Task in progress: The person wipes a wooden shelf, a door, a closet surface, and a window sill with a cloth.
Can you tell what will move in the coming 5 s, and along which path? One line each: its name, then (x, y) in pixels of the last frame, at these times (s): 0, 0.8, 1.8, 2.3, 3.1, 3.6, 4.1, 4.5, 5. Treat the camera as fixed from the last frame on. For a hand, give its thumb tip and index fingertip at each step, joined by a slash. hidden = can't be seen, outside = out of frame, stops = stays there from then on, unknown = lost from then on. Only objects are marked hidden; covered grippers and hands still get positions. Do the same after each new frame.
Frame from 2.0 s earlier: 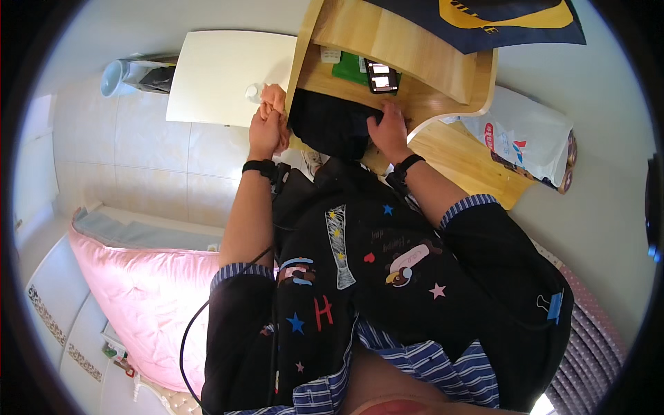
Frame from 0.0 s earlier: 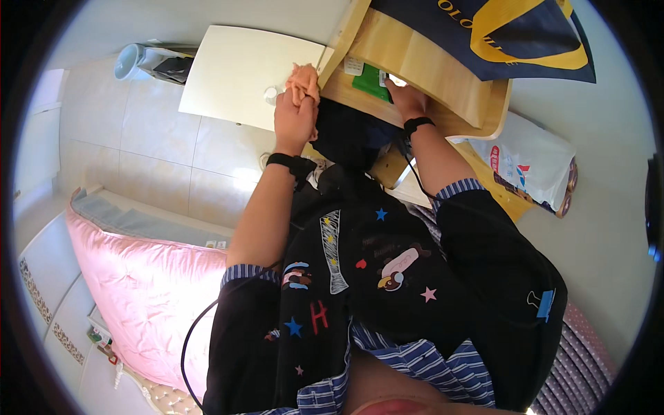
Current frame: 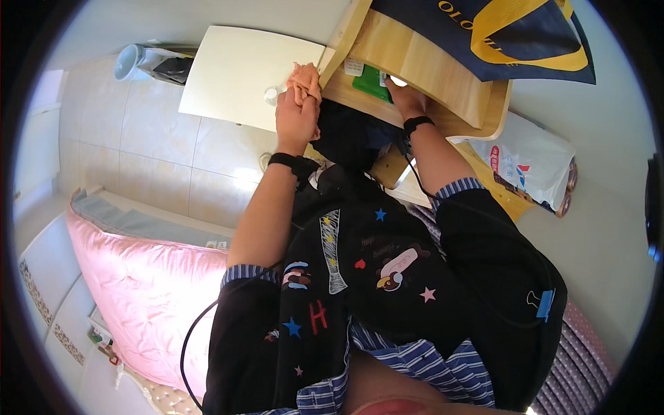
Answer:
orange cloth: (304, 83) (319, 55) (306, 104) (292, 86) (293, 112) stops
left hand: (309, 96)/(305, 93) (316, 70)/(316, 77) (307, 112)/(301, 105) (309, 101)/(298, 87) (312, 127)/(288, 114) (306, 129)/(284, 117) (310, 128)/(286, 110) (309, 132)/(284, 115) (306, 127)/(284, 116)
right hand: (385, 76)/(400, 72) (341, 136)/(349, 122) (315, 132)/(310, 122) outside (391, 101)/(407, 92) (382, 77)/(402, 71) (402, 73)/(417, 69) (409, 66)/(419, 65) (399, 88)/(402, 92)

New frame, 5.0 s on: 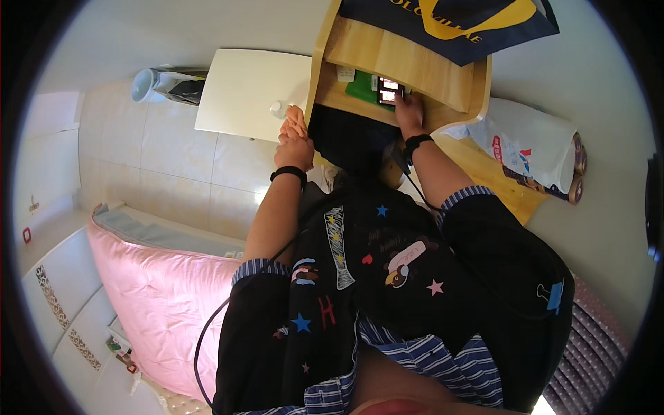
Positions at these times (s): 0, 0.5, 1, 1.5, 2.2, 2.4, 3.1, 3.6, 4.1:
orange cloth: (294, 123) (292, 123) (299, 64) (294, 129) (301, 109) (304, 124) (306, 160) (144, 217) (91, 201)
left hand: (310, 136)/(289, 128) (308, 138)/(285, 127) (323, 89)/(300, 65) (320, 146)/(292, 129) (324, 126)/(293, 107) (326, 141)/(298, 122) (305, 158)/(305, 168) (140, 226)/(138, 218) (74, 194)/(80, 192)
right hand: (394, 92)/(399, 96) (392, 106)/(401, 108) (359, 146)/(361, 149) (404, 93)/(407, 95) (374, 78)/(393, 73) (384, 83)/(399, 76) (338, 157)/(344, 152) (131, 216)/(125, 205) (79, 198)/(82, 201)

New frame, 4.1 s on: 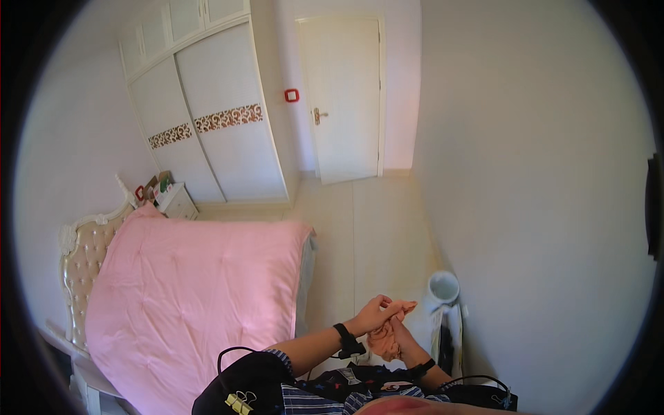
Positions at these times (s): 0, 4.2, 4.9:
orange cloth: (386, 334) (360, 31) (337, 36)
left hand: (397, 303)/(391, 303) (322, 67)/(322, 73) (322, 69)/(321, 76)
right hand: (390, 312)/(380, 307) (358, 33)/(360, 33) (336, 34)/(336, 39)

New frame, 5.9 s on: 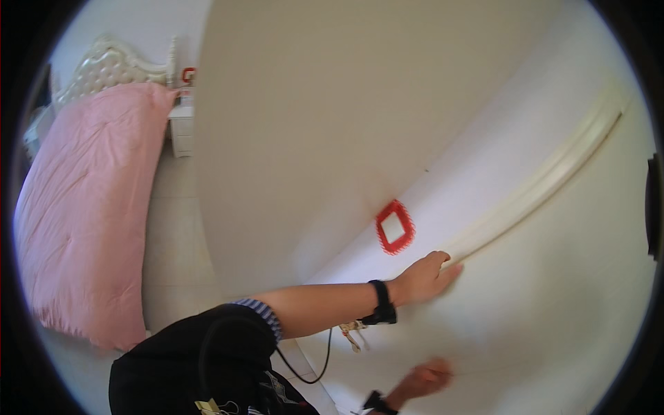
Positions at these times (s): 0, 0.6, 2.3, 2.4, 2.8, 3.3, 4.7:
orange cloth: (434, 373) (325, 45) (229, 77) (242, 34) (249, 44) (251, 65) (220, 98)
left hand: (455, 263)/(448, 259) (98, 226)/(101, 227) (231, 98)/(248, 72) (217, 98)/(237, 81) (233, 98)/(250, 87) (233, 111)/(251, 82) (240, 101)/(246, 81)
right hand: (441, 370)/(439, 366) (320, 52)/(311, 54) (238, 77)/(247, 73) (246, 35)/(246, 38) (247, 42)/(253, 37) (255, 62)/(261, 65) (230, 81)/(242, 92)

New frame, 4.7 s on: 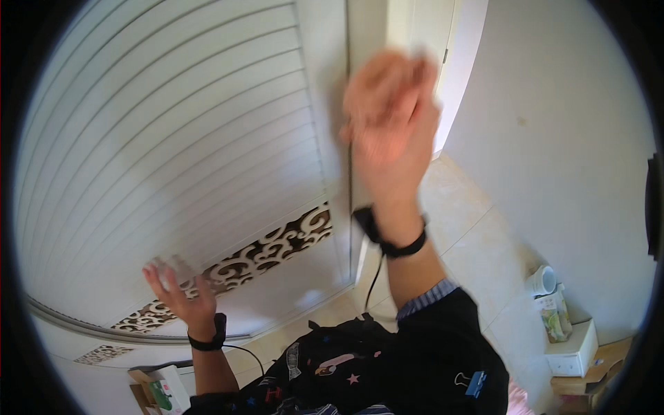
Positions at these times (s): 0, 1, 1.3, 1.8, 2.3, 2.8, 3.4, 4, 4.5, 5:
orange cloth: (386, 99) (386, 200) (385, 203) (386, 218) (177, 339) (67, 332) (113, 338) (99, 352) (79, 361) (86, 359)
left hand: (188, 273)/(161, 263) (259, 229)/(225, 204) (262, 241)/(230, 208) (176, 340)/(173, 337) (169, 414)/(165, 413) outside (129, 407)/(127, 406) (99, 350)/(86, 350) (114, 369)/(105, 360) (125, 371)/(117, 358)
right hand: (365, 86)/(373, 77) (371, 186)/(375, 193) (369, 196)/(365, 191) (370, 213)/(380, 196) (171, 339)/(180, 341) (67, 334)/(61, 335) (114, 346)/(109, 342) (102, 358)/(107, 357) (83, 368)/(80, 369) (92, 373)/(91, 372)

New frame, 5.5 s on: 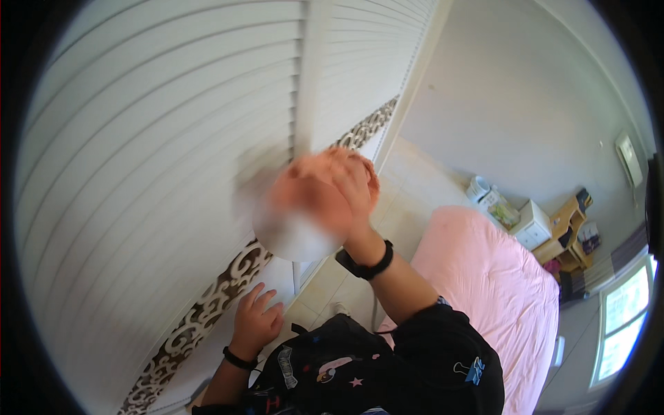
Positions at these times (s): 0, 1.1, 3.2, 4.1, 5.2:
orange cloth: (327, 187) (451, 190) (503, 234) (537, 241) (551, 286)
left hand: (278, 310)/(280, 304) (447, 201)/(452, 185) (483, 143)/(482, 145) (548, 190)/(548, 190) (577, 239)/(577, 240)
right hand: (288, 202)/(280, 177) (447, 192)/(442, 187) (506, 231)/(504, 233) (538, 240)/(536, 241) (553, 287)/(551, 287)

